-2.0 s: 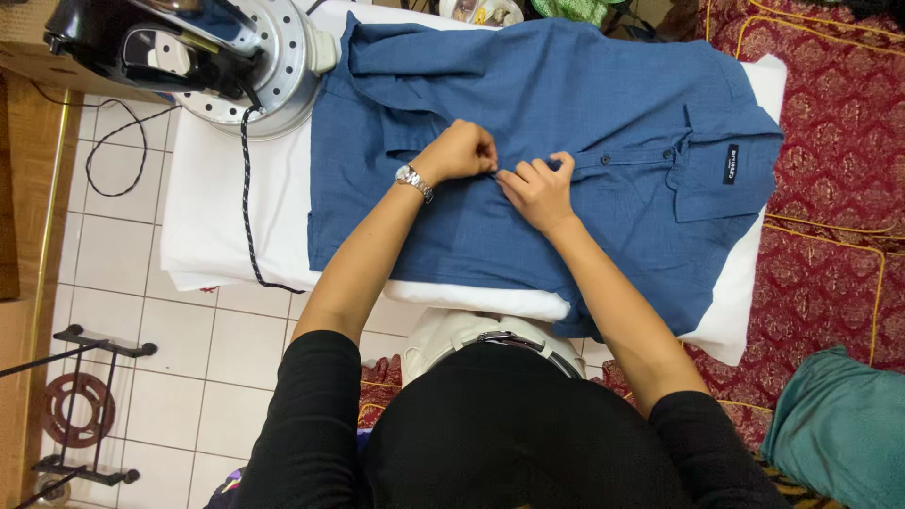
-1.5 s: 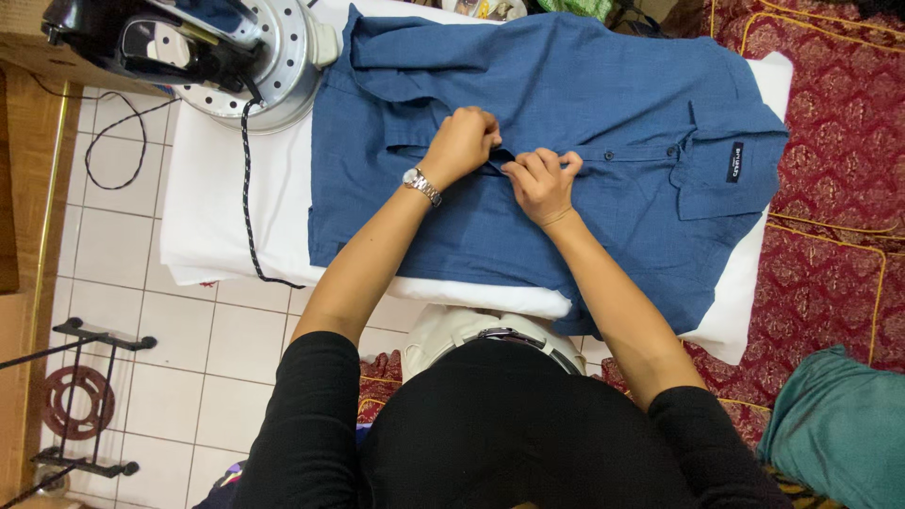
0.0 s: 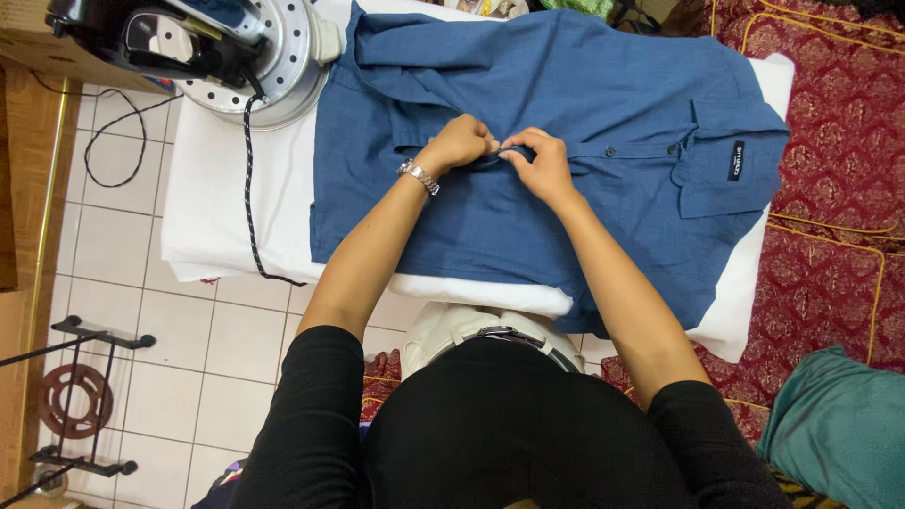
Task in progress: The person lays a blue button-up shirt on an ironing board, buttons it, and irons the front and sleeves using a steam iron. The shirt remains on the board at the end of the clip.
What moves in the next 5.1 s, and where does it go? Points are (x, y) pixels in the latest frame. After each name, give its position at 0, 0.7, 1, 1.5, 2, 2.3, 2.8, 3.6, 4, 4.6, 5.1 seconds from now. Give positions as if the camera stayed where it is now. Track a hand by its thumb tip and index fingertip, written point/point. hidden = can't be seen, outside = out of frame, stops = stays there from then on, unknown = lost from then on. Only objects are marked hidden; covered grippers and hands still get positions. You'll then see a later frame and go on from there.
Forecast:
left hand: (496, 146)/(489, 149) (492, 155)/(486, 158) (493, 169)/(493, 162) (415, 72)/(422, 57) (493, 162)/(493, 157) (498, 151)/(500, 148) (500, 142)/(500, 140) (504, 149)/(500, 141) (502, 148)/(501, 139) (500, 139)/(495, 140) (502, 138)/(500, 135)
right hand: (503, 153)/(507, 145) (508, 174)/(509, 168) (505, 182)/(504, 174) (505, 182)/(507, 174) (511, 179)/(512, 173) (512, 174)/(513, 168) (510, 152)/(513, 145) (513, 142)/(513, 133) (514, 144)/(510, 140) stops

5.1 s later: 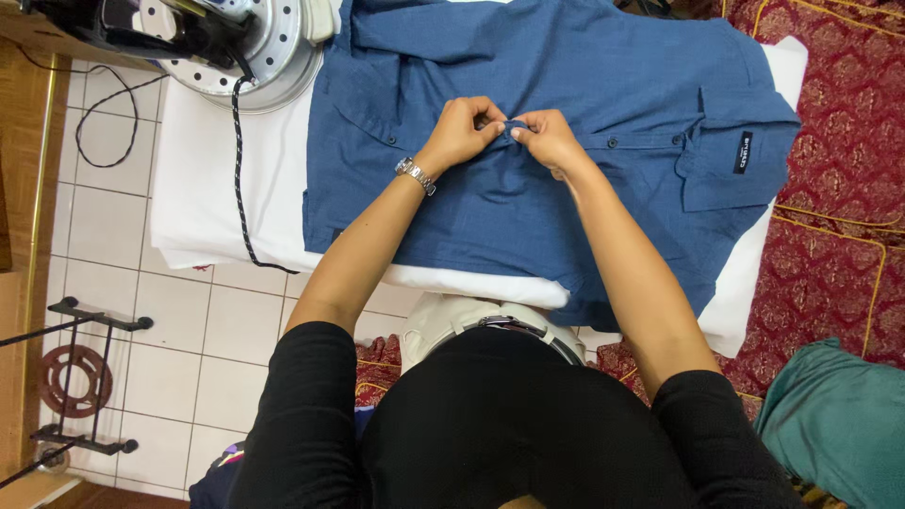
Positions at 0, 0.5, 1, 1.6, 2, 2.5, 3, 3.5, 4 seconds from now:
left hand: (502, 125)/(499, 121) (502, 121)/(498, 120) (499, 127)/(496, 119) (496, 116)/(494, 115) (495, 111)/(493, 113) (483, 137)/(491, 127) (434, 97)/(434, 89) (364, 141)/(334, 131) (358, 114)/(336, 115)
right hand: (511, 130)/(507, 131) (509, 131)/(505, 129) (509, 128)/(505, 129) (507, 128)/(509, 119) (508, 130)/(507, 121) (509, 127)/(503, 127) (461, 157)/(461, 138) (457, 141)/(462, 131) (456, 150)/(451, 142)

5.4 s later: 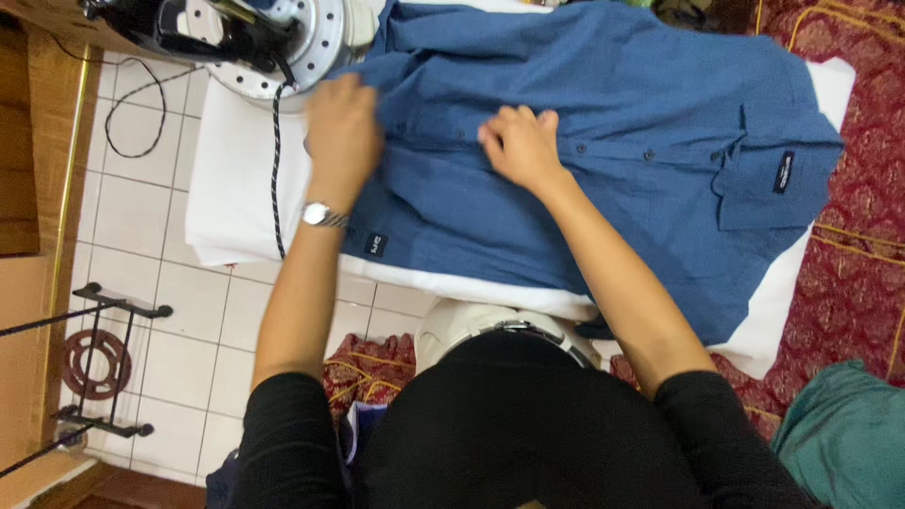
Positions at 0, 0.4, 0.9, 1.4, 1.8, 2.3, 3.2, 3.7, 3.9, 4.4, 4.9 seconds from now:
left hand: (368, 118)/(369, 112) (456, 135)/(452, 133) (462, 127)/(456, 124) (463, 129)/(459, 125) (461, 123)/(459, 122) (455, 122)/(455, 120) (460, 134)/(456, 126) (454, 136)/(454, 123) (453, 134)/(452, 118) (453, 132)/(452, 115) (458, 130)/(457, 125)
right hand: (486, 135)/(487, 131) (471, 128)/(465, 120) (474, 125)/(471, 124) (472, 127)/(472, 127) (474, 122)/(471, 126) (467, 139)/(467, 131) (472, 132)/(468, 128) (467, 135)/(468, 123) (467, 136)/(468, 122) (465, 138)/(472, 126) (470, 138)/(474, 134)

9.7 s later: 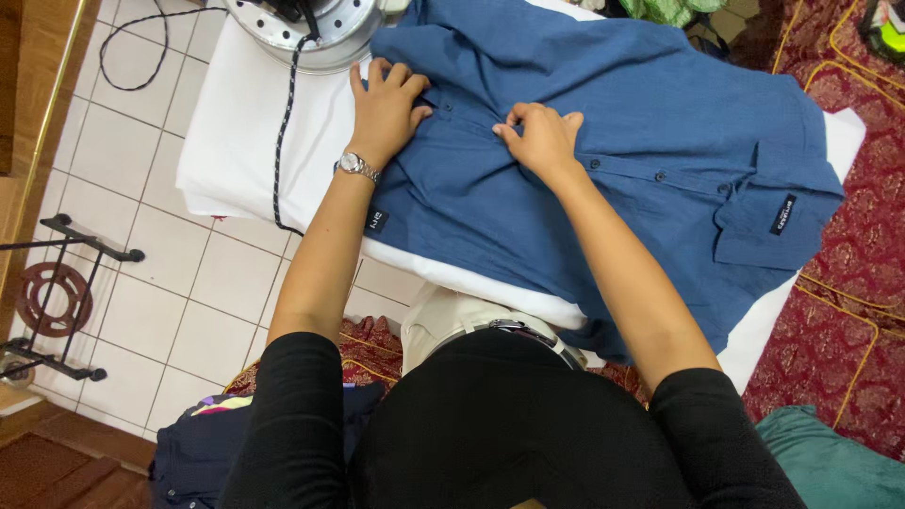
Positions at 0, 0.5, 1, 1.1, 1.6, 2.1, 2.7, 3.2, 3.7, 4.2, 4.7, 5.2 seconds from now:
left hand: (430, 108)/(427, 84) (444, 121)/(437, 106) (443, 135)/(440, 119) (444, 135)/(441, 120) (447, 114)/(440, 104) (444, 106)/(441, 100) (448, 99)/(445, 94) (444, 98)/(438, 95) (443, 103)/(438, 95) (439, 102)/(439, 96) (440, 90)/(435, 92) (435, 86)/(435, 91)
right hand: (496, 129)/(512, 131) (466, 108)/(457, 97) (458, 111)/(458, 109) (459, 111)/(458, 110) (458, 108)/(458, 107) (457, 105)/(457, 107) (457, 99)/(452, 109) (451, 112)/(449, 108) (454, 108)/(451, 111) (451, 103)/(448, 103) (458, 108)/(452, 98) (452, 98)/(444, 96)

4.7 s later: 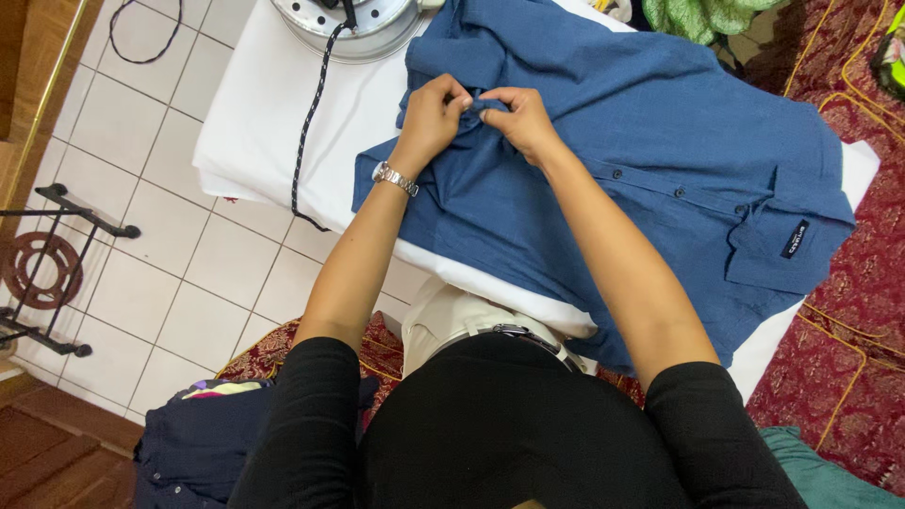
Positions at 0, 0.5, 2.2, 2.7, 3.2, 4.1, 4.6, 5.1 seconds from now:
blue button-up shirt: (624, 175) (624, 176) (621, 184) (668, 101) (694, 117) (637, 164) (615, 160) (617, 153)
left hand: (466, 94)/(461, 96) (464, 90)/(463, 94) (385, 175)/(369, 177) unknown
right hand: (481, 112)/(476, 102) (476, 103)/(468, 100) (743, 349)/(734, 335) (854, 303)/(840, 297) (853, 365)/(842, 353) (656, 369)/(668, 375) (751, 281)/(785, 284) (798, 252)/(800, 252)

